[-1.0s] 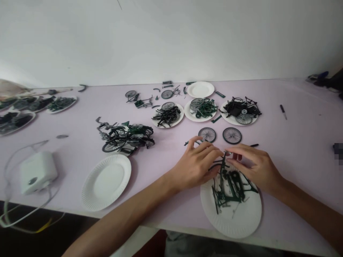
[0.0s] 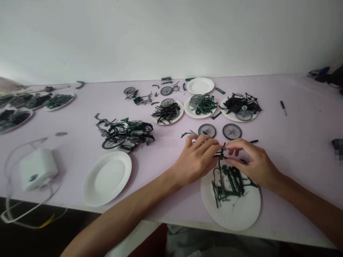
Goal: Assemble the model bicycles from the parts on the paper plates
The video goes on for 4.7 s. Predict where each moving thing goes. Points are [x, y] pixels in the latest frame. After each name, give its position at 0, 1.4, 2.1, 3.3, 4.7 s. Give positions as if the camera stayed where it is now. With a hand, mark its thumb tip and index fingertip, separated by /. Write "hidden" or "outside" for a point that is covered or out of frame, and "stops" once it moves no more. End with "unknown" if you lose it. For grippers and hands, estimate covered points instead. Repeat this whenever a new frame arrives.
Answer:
green model bicycle frame: [216, 154] [219, 140] [220, 141] [206, 138] [208, 145]
left hand: [218, 154]/[222, 148] [209, 145]/[210, 131] [203, 137]/[205, 132] [199, 138]/[195, 135] [196, 139]/[196, 139]
right hand: [226, 158]/[226, 149] [233, 145]/[235, 144] [239, 145]/[240, 143] [247, 137]/[245, 133] [236, 146]/[234, 148]

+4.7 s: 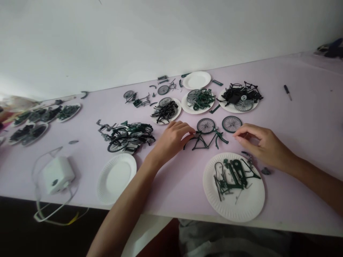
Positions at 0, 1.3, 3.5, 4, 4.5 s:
green model bicycle frame: [206, 140] [214, 136] stops
thin green bicycle fork piece: [251, 171] [251, 171] [251, 171] [252, 173] [235, 148]
left hand: [195, 135]/[195, 134] [195, 135]/[195, 136] [203, 143]/[207, 137] [204, 143]/[207, 139] [227, 165]/[220, 151]
right hand: [236, 138]/[234, 141] [235, 138]/[233, 137] [242, 163]/[247, 163] [241, 163]/[246, 165] [243, 149]/[245, 152]

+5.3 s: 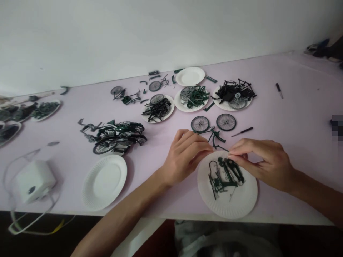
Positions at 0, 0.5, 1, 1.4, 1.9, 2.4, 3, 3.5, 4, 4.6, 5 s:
thin green bicycle fork piece: [221, 148] [220, 152] [221, 163] [222, 164] [224, 162] [223, 160] [223, 159] [224, 160] [225, 162] [223, 163] [224, 157]
left hand: [211, 150]/[212, 150] [214, 157]/[213, 158] [224, 170]/[222, 171] [224, 171]/[220, 169] [223, 165]/[225, 166] [220, 164]/[222, 164] [222, 165]/[222, 162] [224, 166]/[223, 162] [223, 165]/[223, 164] [224, 170]/[223, 162] [219, 161]/[221, 157]
right hand: [230, 157]/[234, 160] [230, 158]/[235, 162] [223, 166]/[222, 168] [227, 163]/[223, 169] [230, 161]/[229, 167] [228, 161]/[224, 164] [229, 159]/[225, 165] [230, 159]/[224, 164] [231, 160]/[229, 169] [229, 162]/[225, 167] [228, 160]/[228, 158]

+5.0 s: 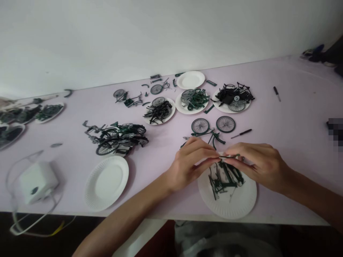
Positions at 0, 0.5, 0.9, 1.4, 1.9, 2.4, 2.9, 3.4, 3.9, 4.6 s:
thin green bicycle fork piece: [224, 158] [206, 148] [204, 158] [207, 158] [210, 157] hidden hidden hidden hidden hidden
left hand: [219, 162]/[221, 158] [206, 150]/[207, 149] [209, 154]/[213, 150] [207, 160]/[219, 153] [208, 157]/[205, 157] [215, 161]/[217, 164] [216, 161]/[216, 166] [217, 162]/[215, 169] [217, 164]/[216, 169] [218, 165]/[213, 172]
right hand: [227, 160]/[228, 158] [229, 168]/[226, 176] [226, 167]/[224, 175] [227, 158]/[227, 151] [226, 157]/[228, 150] [225, 157]/[230, 147] [226, 159]/[230, 149] [223, 163]/[226, 156] [225, 168]/[230, 163] [226, 171]/[230, 161]

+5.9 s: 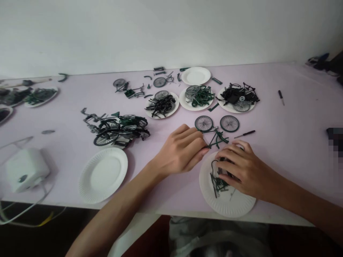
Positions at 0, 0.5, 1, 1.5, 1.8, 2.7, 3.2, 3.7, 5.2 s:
thin green bicycle fork piece: hidden hidden hidden hidden hidden [215, 144] [214, 141] [213, 151] [216, 153]
thin black U-shaped stay: [215, 167] [216, 163] [217, 163] [219, 160] [229, 150] [234, 148] [231, 150] [225, 151] [228, 154]
left hand: [209, 150]/[202, 153] [208, 148]/[204, 149] [210, 149]/[206, 150] [211, 150]/[206, 151] [210, 149]/[206, 151] [215, 145]/[218, 150] [222, 145]/[222, 150] [232, 157]/[224, 153] [229, 160]/[222, 159]
right hand: [220, 170]/[215, 168] [225, 161]/[224, 163] [224, 163]/[215, 161] [225, 161]/[223, 164] [232, 150]/[231, 151] [233, 147]/[230, 147] [231, 147]/[230, 147] [226, 155]/[227, 153] [227, 156]/[226, 159]

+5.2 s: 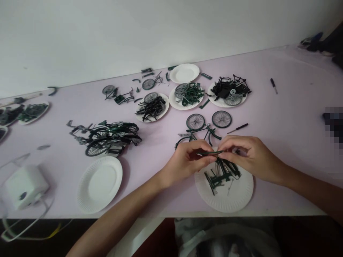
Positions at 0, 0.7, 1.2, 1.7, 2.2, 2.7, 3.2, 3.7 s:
thin green bicycle fork piece: [206, 153] [202, 149] [203, 149] [201, 141] [206, 146] [210, 146] [205, 152] [161, 166]
thin black U-shaped stay: [219, 152] [216, 147] [216, 151] [219, 141] [220, 147] [216, 151] [220, 152] [178, 162]
left hand: [219, 158]/[213, 158] [213, 153]/[208, 154] [215, 154]/[208, 152] [206, 141]/[210, 140] [211, 145]/[204, 144] [217, 149]/[208, 151] [215, 155]/[212, 153] [169, 167]/[172, 164]
right hand: [218, 154]/[217, 157] [219, 155]/[222, 152] [218, 160]/[223, 158] [222, 149]/[226, 149] [222, 151]/[225, 154] [223, 154]/[221, 156] [229, 153]/[232, 160] [246, 200]/[232, 189]

